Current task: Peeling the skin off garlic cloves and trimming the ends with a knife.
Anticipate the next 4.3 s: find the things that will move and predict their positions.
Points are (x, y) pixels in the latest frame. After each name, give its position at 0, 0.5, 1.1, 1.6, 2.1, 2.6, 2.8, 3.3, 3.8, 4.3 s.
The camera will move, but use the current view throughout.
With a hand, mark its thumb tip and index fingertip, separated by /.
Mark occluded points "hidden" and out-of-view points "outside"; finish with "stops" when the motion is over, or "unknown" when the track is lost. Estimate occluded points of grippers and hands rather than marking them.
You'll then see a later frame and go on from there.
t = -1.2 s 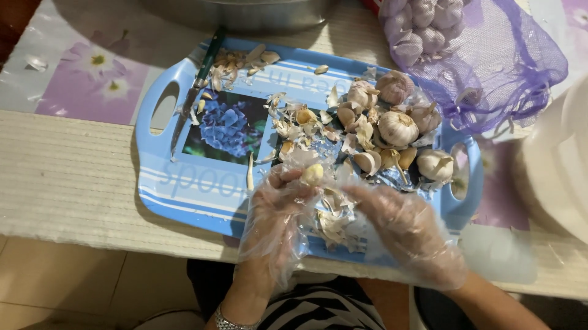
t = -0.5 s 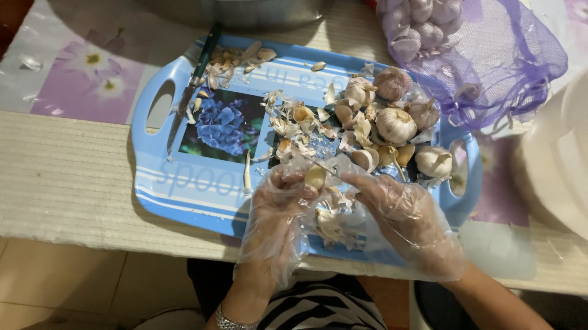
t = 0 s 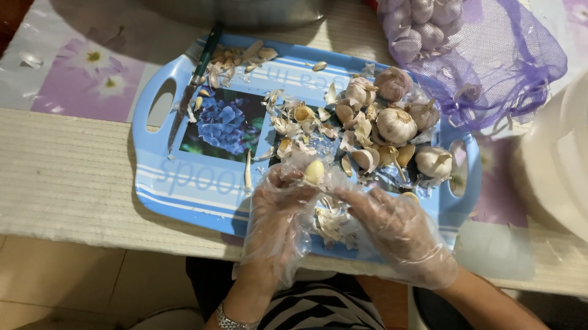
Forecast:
steel paring knife with dark handle: (334, 194) (336, 191) (335, 195) (334, 193) (338, 185) (340, 183) (335, 194) (338, 191) (337, 189) (336, 198)
left hand: (318, 189)/(307, 171) (316, 189)/(306, 170) (308, 200)/(309, 183) (298, 200)/(303, 174) (307, 186)/(315, 182) (307, 190)/(316, 160) (247, 250)/(304, 196) (307, 189)/(311, 172) (301, 190)/(305, 163) (319, 192)/(313, 161)
right hand: (378, 197)/(340, 184) (358, 200)/(339, 196) (373, 194)/(342, 187) (371, 196)/(338, 196) (379, 196)/(344, 183) (366, 199)/(346, 179) (365, 201)/(343, 192) (393, 195)/(341, 185) (378, 194)/(346, 176) (379, 196)/(338, 193)

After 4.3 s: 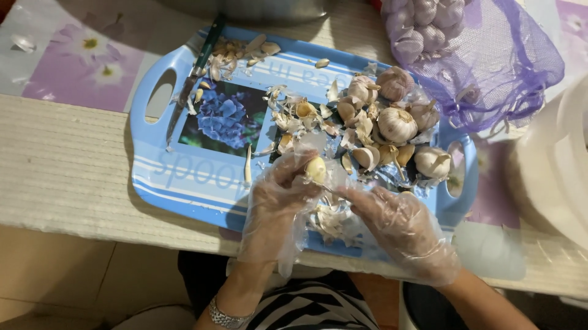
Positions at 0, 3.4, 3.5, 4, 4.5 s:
pale yellow garlic clove: (316, 170) (324, 165) (326, 167) (349, 176) (338, 175)
steel paring knife with dark handle: (336, 194) (342, 190) (354, 180) (353, 164) (354, 167)
left hand: (321, 187)/(316, 156) (334, 189)/(330, 161) (332, 188)/(324, 165) (329, 193)/(324, 187) (332, 183)/(337, 172)
right hand: (380, 193)/(339, 189) (381, 196)/(365, 184) (377, 193)/(361, 193) (349, 199)/(354, 196) (356, 185)/(358, 190)

